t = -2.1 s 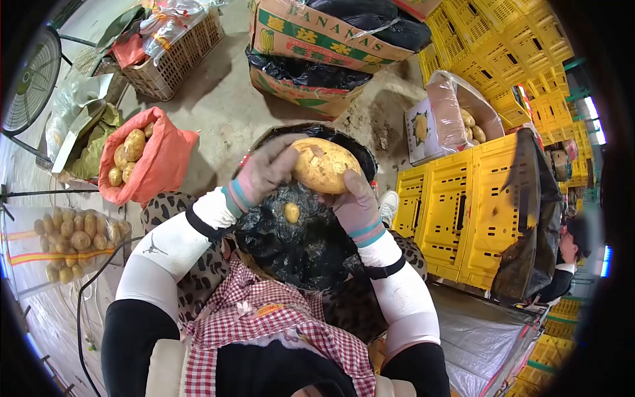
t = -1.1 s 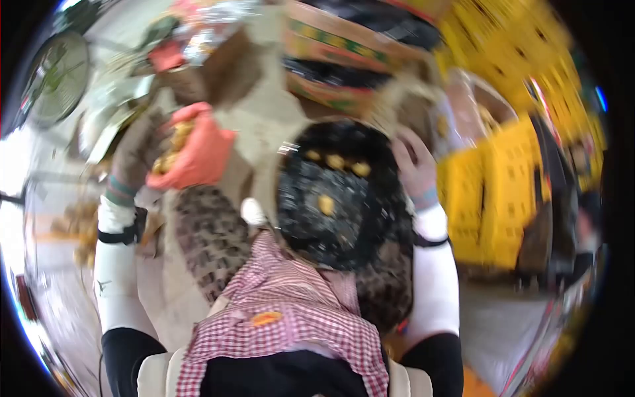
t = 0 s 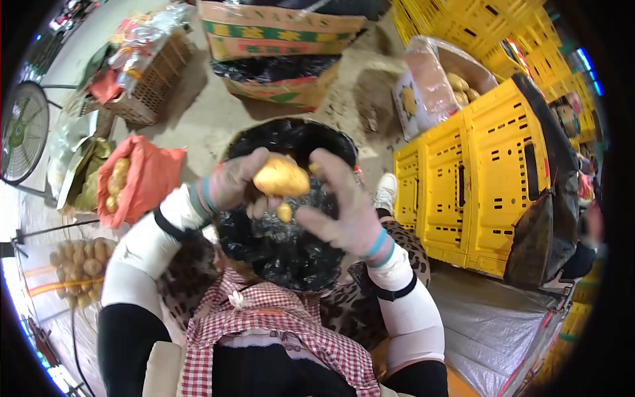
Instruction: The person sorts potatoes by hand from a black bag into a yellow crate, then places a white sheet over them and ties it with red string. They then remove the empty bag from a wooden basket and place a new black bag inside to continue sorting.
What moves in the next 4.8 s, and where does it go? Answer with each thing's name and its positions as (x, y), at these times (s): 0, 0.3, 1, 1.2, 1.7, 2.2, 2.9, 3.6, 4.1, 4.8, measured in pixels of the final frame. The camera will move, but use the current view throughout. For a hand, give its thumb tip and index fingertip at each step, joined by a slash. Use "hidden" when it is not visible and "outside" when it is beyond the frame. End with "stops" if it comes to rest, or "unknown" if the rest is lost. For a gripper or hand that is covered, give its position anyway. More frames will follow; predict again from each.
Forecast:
oval yellow potato: (282, 180) (278, 186) (190, 134) (24, 209) hidden hidden hidden hidden hidden hidden
round yellow potato: (315, 168) (315, 168) (315, 168) (315, 168) (315, 168) (302, 174) (274, 188) (295, 171) (319, 177) hidden
left hand: (263, 147)/(294, 175) (253, 176)/(259, 163) (201, 154)/(191, 114) (29, 214)/(25, 196) (49, 177)/(52, 162) (326, 171)/(317, 159) (239, 162)/(285, 175) (273, 178)/(268, 142) (271, 191)/(270, 162) (276, 188)/(278, 175)
right hand: (306, 209)/(317, 159) (289, 199)/(282, 177) (283, 158)/(271, 167) (294, 147)/(294, 147) (311, 152)/(309, 151) (420, 171)/(406, 162) (280, 231)/(299, 167) (278, 190)/(291, 140) (333, 168)/(294, 167) (524, 234)/(533, 210)

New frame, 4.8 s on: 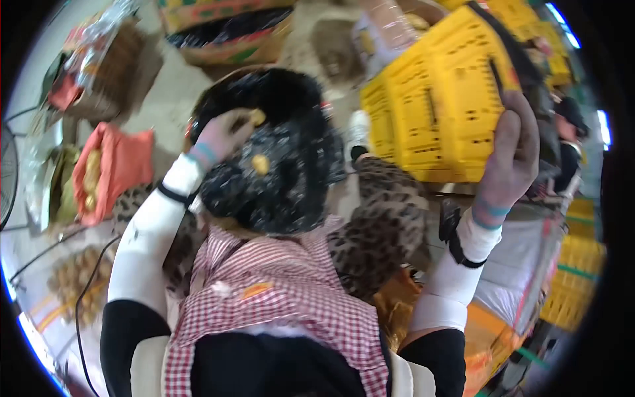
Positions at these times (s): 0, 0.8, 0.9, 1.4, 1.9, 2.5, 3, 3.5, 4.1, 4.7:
small yellow potato: (260, 164) (279, 126) (270, 129) hidden hidden hidden hidden hidden hidden hidden
large yellow potato: (256, 117) (256, 117) (256, 117) (256, 117) (256, 117) (266, 102) (257, 128) (257, 107) (540, 97) hidden
left hand: (252, 128)/(251, 117) (291, 139)/(291, 103) (290, 149)/(294, 106) (284, 182)/(288, 155) (278, 142)/(268, 136) (262, 88)/(270, 99) (261, 158)/(239, 96) (234, 108)/(239, 82) (219, 103)/(229, 100) (264, 143)/(265, 137)
right hand: (508, 115)/(510, 95) (297, 124)/(309, 98) (285, 139)/(283, 111) (524, 263)/(530, 263) (333, 140)/(333, 109) (347, 111)/(336, 103) (252, 157)/(269, 102) (289, 94)/(253, 97) (535, 114)/(550, 94) (524, 77)/(542, 71)

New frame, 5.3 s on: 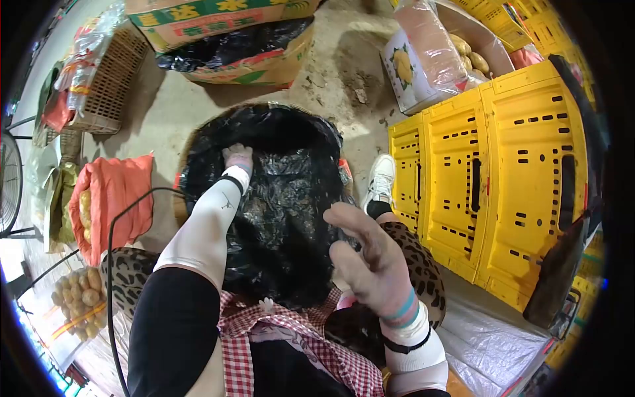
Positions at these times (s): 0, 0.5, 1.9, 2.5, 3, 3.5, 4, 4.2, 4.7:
medium yellow potato: (247, 171) (269, 193) hidden (597, 231) hidden hidden hidden hidden hidden
black plastic bag: (273, 198) (273, 198) (273, 198) (278, 200) (250, 209) (227, 249) (217, 232) (201, 207) (241, 211)
rounded brown cardboard box: (263, 198) (263, 198) (263, 198) (263, 198) (265, 180) (224, 275) (235, 218) (252, 204) (261, 208)
left hand: (246, 155)/(245, 151) (256, 171)/(282, 188) (193, 212)/(202, 199) (276, 152)/(244, 114) (275, 260)/(271, 259) (206, 270)/(195, 237) (217, 272)/(225, 253) (127, 197)/(129, 187) (264, 281)/(269, 267)
right hand: (334, 253)/(338, 218) (301, 253)/(322, 204) unknown

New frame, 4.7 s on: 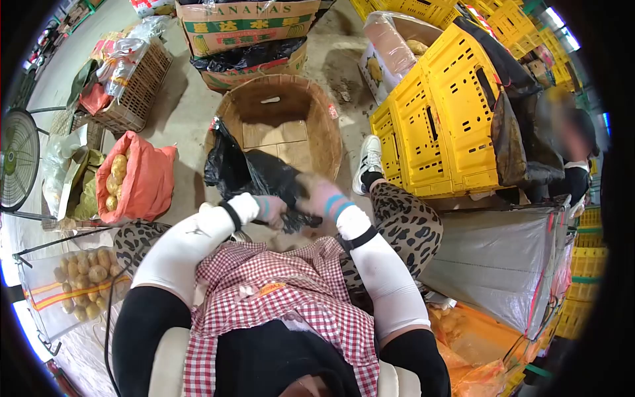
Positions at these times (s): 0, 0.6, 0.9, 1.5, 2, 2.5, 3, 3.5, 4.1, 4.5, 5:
small spotted potato: hidden hidden hidden hidden hidden hidden hidden (304, 167) (290, 163) (295, 135) (286, 122)
black plastic bag: (256, 179) (232, 191) (268, 188) (280, 176) (275, 176) (279, 178) (269, 181) (299, 174) (279, 171) stops
rounded brown cardboard box: (278, 149) (246, 161) (284, 165) (284, 167) (290, 163) (290, 154) stops
left hand: (277, 225)/(281, 218) (264, 178)/(284, 182) (226, 168)/(227, 141) (321, 189)/(325, 175) (278, 140)/(269, 111) (288, 197)/(289, 197) (301, 220)/(300, 218) (317, 155)/(321, 151) (294, 173)/(289, 166) (294, 162)/(291, 125) (275, 132)/(280, 140)
right hand: (303, 203)/(302, 182) (314, 176)/(309, 173) (337, 190)/(332, 171) (317, 182)/(316, 175) (364, 166)/(366, 159) (353, 129)/(351, 117) (360, 136)/(360, 112) (337, 175)/(333, 157) (341, 149)/(345, 135) (287, 149)/(294, 129) (289, 134)/(288, 119)

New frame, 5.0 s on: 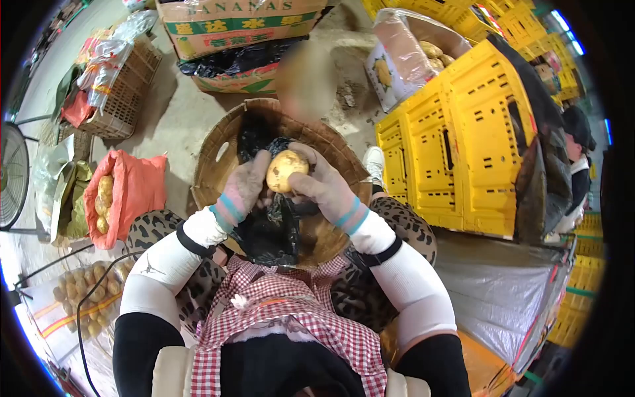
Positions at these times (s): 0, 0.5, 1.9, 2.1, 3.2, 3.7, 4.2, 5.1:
small spotted potato: (287, 172) (419, 304) hidden hidden hidden hidden hidden hidden
black plastic bag: (268, 194) (280, 208) (293, 191) (298, 179) (285, 193) (308, 204) (284, 173) outside
rounded brown cardboard box: (280, 182) (280, 182) (280, 182) (280, 182) (280, 182) (280, 182) (280, 182) (301, 200)
left hand: (273, 171)/(279, 178) (271, 188)/(274, 195) (306, 214)/(312, 210) (319, 209)/(311, 194) (279, 202)/(288, 185) (298, 233)/(307, 217) (271, 192)/(283, 185) (273, 205)/(277, 190)
right hand: (290, 182)/(289, 153) (387, 273)/(416, 227) (323, 205)/(324, 196) (317, 226)/(330, 197) (297, 208)/(290, 196) (317, 196)/(306, 180) (286, 207)/(291, 184) outside

